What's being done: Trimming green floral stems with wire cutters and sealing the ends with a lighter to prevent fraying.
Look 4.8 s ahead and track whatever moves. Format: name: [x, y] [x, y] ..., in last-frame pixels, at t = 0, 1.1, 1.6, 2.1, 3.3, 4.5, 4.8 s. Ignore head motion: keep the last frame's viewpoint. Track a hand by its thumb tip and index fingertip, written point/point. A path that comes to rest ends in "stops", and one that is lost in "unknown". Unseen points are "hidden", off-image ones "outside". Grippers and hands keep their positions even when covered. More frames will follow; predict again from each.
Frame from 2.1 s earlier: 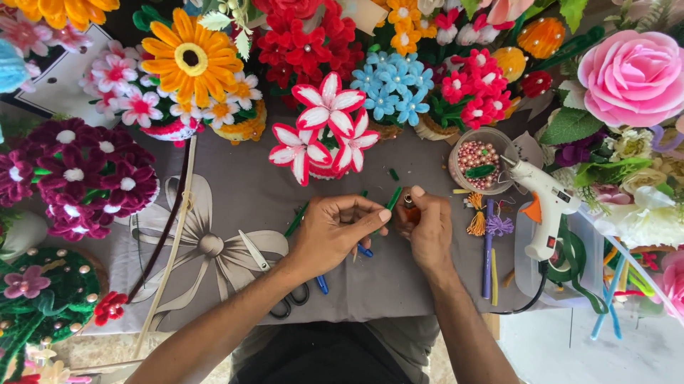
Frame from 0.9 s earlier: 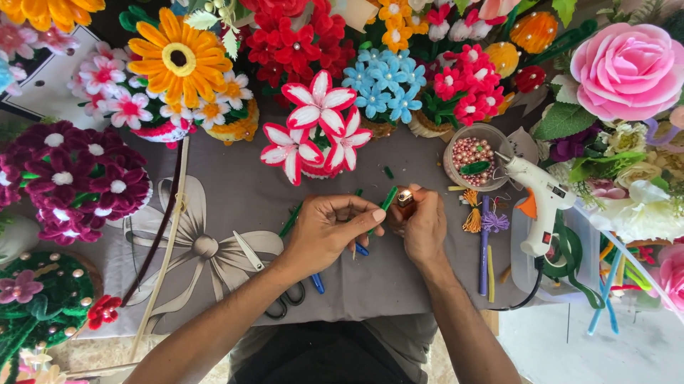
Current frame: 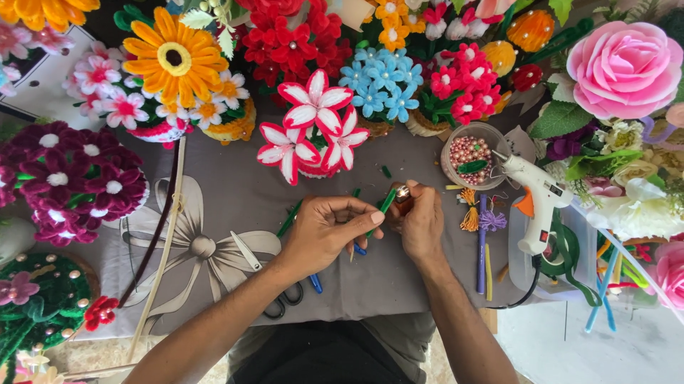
left hand: [380, 219]/[383, 216] [378, 213]/[373, 207] [378, 210]/[383, 212] [378, 211]/[388, 218] [376, 214]/[386, 220] [371, 215]/[377, 226] [373, 217]/[379, 229]

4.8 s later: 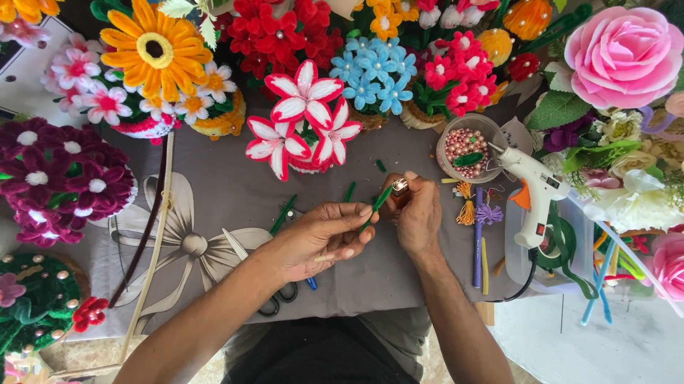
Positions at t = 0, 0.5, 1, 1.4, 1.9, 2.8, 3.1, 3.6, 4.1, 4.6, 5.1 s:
orange lighter: [401, 193] [409, 190] [421, 185] [406, 195] [414, 192] [400, 193] stops
green pipe cleaner piece: [379, 202] [383, 210] [385, 203] [372, 190] [379, 185] [371, 189] stops
left hand: [367, 213]/[373, 225] [370, 216]/[381, 228] [374, 213]/[378, 211] [358, 201]/[361, 198] [369, 205]/[379, 208] [362, 200]/[360, 197] [362, 202]/[359, 200] stops
right hand: [407, 173]/[394, 210] [418, 169]/[400, 204] [454, 162]/[400, 193] [360, 197]/[371, 192] [374, 191]/[380, 193] [407, 171]/[392, 207] [404, 170]/[391, 206] stops

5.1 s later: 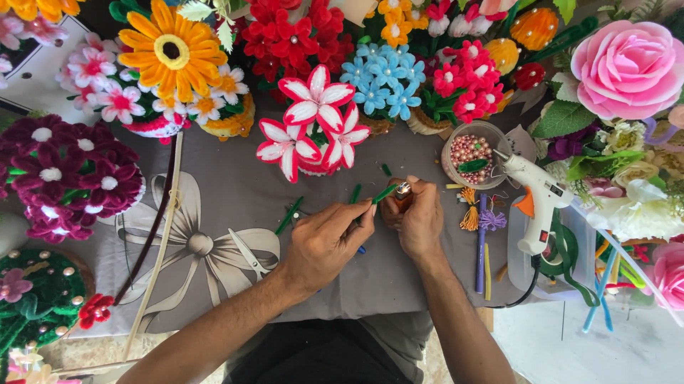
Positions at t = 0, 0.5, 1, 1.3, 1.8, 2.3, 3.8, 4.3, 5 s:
orange lighter: [402, 197] [423, 192] [420, 195] [416, 196] [400, 201] [400, 197] [404, 195] [464, 189] [454, 231]
green pipe cleaner piece: [382, 195] [382, 198] [383, 194] [383, 193] [381, 195] [380, 194] [381, 197] [384, 208] [320, 210]
left hand: [370, 207]/[370, 207] [373, 210]/[373, 208] [375, 210]/[379, 210] [376, 207]/[379, 211] [375, 207]/[370, 205] [374, 207]/[369, 209] [375, 212]/[370, 209] [377, 222]/[371, 219] [314, 227]/[310, 221]
right hand: [408, 177]/[396, 211] [434, 172]/[410, 205] [431, 173]/[408, 209] [428, 173]/[404, 210] [405, 177]/[392, 215] [405, 177]/[395, 212] [410, 174]/[397, 210] [505, 172]/[438, 188] [431, 225]/[448, 253]

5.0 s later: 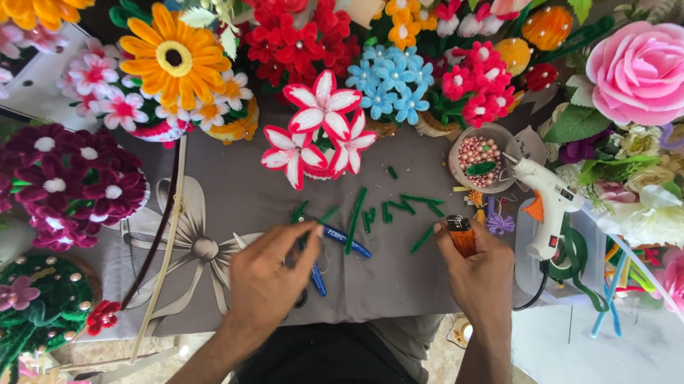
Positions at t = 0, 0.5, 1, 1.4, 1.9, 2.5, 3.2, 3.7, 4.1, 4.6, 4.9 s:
orange lighter: [462, 236] [450, 239] [449, 241] [473, 244] [446, 225] [453, 233] [430, 253] [439, 227] [439, 212] stops
green pipe cleaner piece: [326, 215] [297, 211] [294, 221] stops
green pipe cleaner piece: [422, 240] [422, 240] [424, 243] [432, 245] [400, 220] [398, 224] [387, 220] [393, 237] [392, 218] [389, 218] [391, 209]
left hand: [319, 233]/[316, 227] [291, 215]/[286, 209] [348, 245]/[343, 240] [405, 263]/[409, 251] [397, 238]/[399, 240] [388, 228]/[392, 226] [385, 214]/[394, 207] [395, 227]/[400, 234] [387, 225]/[392, 228] [383, 224]/[393, 228] [383, 218]/[389, 220]
right hand: [438, 229]/[455, 257] [420, 237]/[437, 259] [425, 242]/[446, 263] [432, 241]/[446, 262] [408, 220]/[408, 224] [416, 223]/[416, 229] [397, 241]/[396, 244] [397, 227]/[392, 214] [401, 212]/[400, 210] [402, 208]/[402, 205] [409, 200]/[405, 206]

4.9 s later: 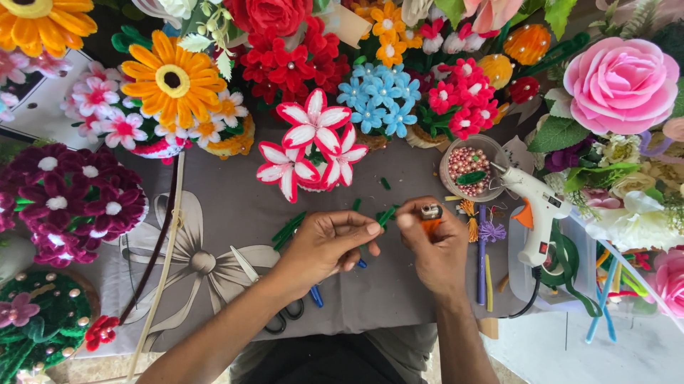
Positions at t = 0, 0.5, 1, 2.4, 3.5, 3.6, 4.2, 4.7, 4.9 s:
orange lighter: [431, 221] [411, 222] [406, 222] [403, 221] [401, 221] [403, 218] [404, 218] [399, 224] [398, 222]
right hand: [401, 211]/[398, 217] [414, 197]/[402, 236] [412, 199]/[396, 236] [409, 203]/[399, 238] [408, 203]/[399, 237] [408, 197]/[395, 235] [411, 199]/[397, 234] [404, 201]/[394, 239] [402, 203]/[393, 238]

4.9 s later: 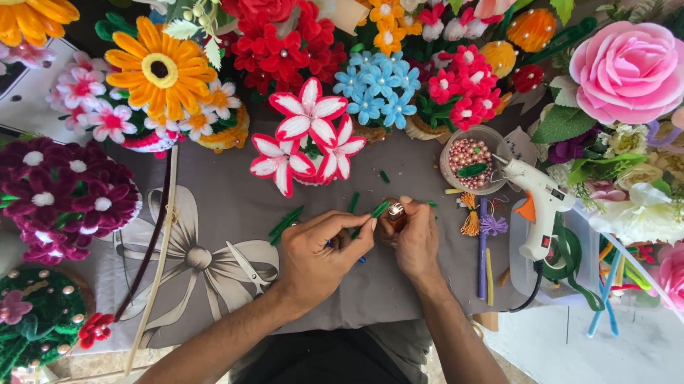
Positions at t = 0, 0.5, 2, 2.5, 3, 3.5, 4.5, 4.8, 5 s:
orange lighter: [397, 215] [399, 213] [398, 213] [414, 213] [419, 212] [423, 209] [408, 211] [402, 214] [402, 214]
left hand: [376, 218]/[371, 218] [380, 218]/[369, 233] [373, 222]/[368, 221] [372, 219]/[379, 224] [378, 224]/[382, 222] [375, 222]/[379, 214] [377, 225]/[380, 222] stops
right hand: [402, 196]/[392, 233] [403, 192]/[393, 229] [401, 192]/[392, 229] [389, 213]/[379, 212] [380, 210]/[386, 212] [391, 198]/[390, 215] [416, 194]/[401, 227] stops

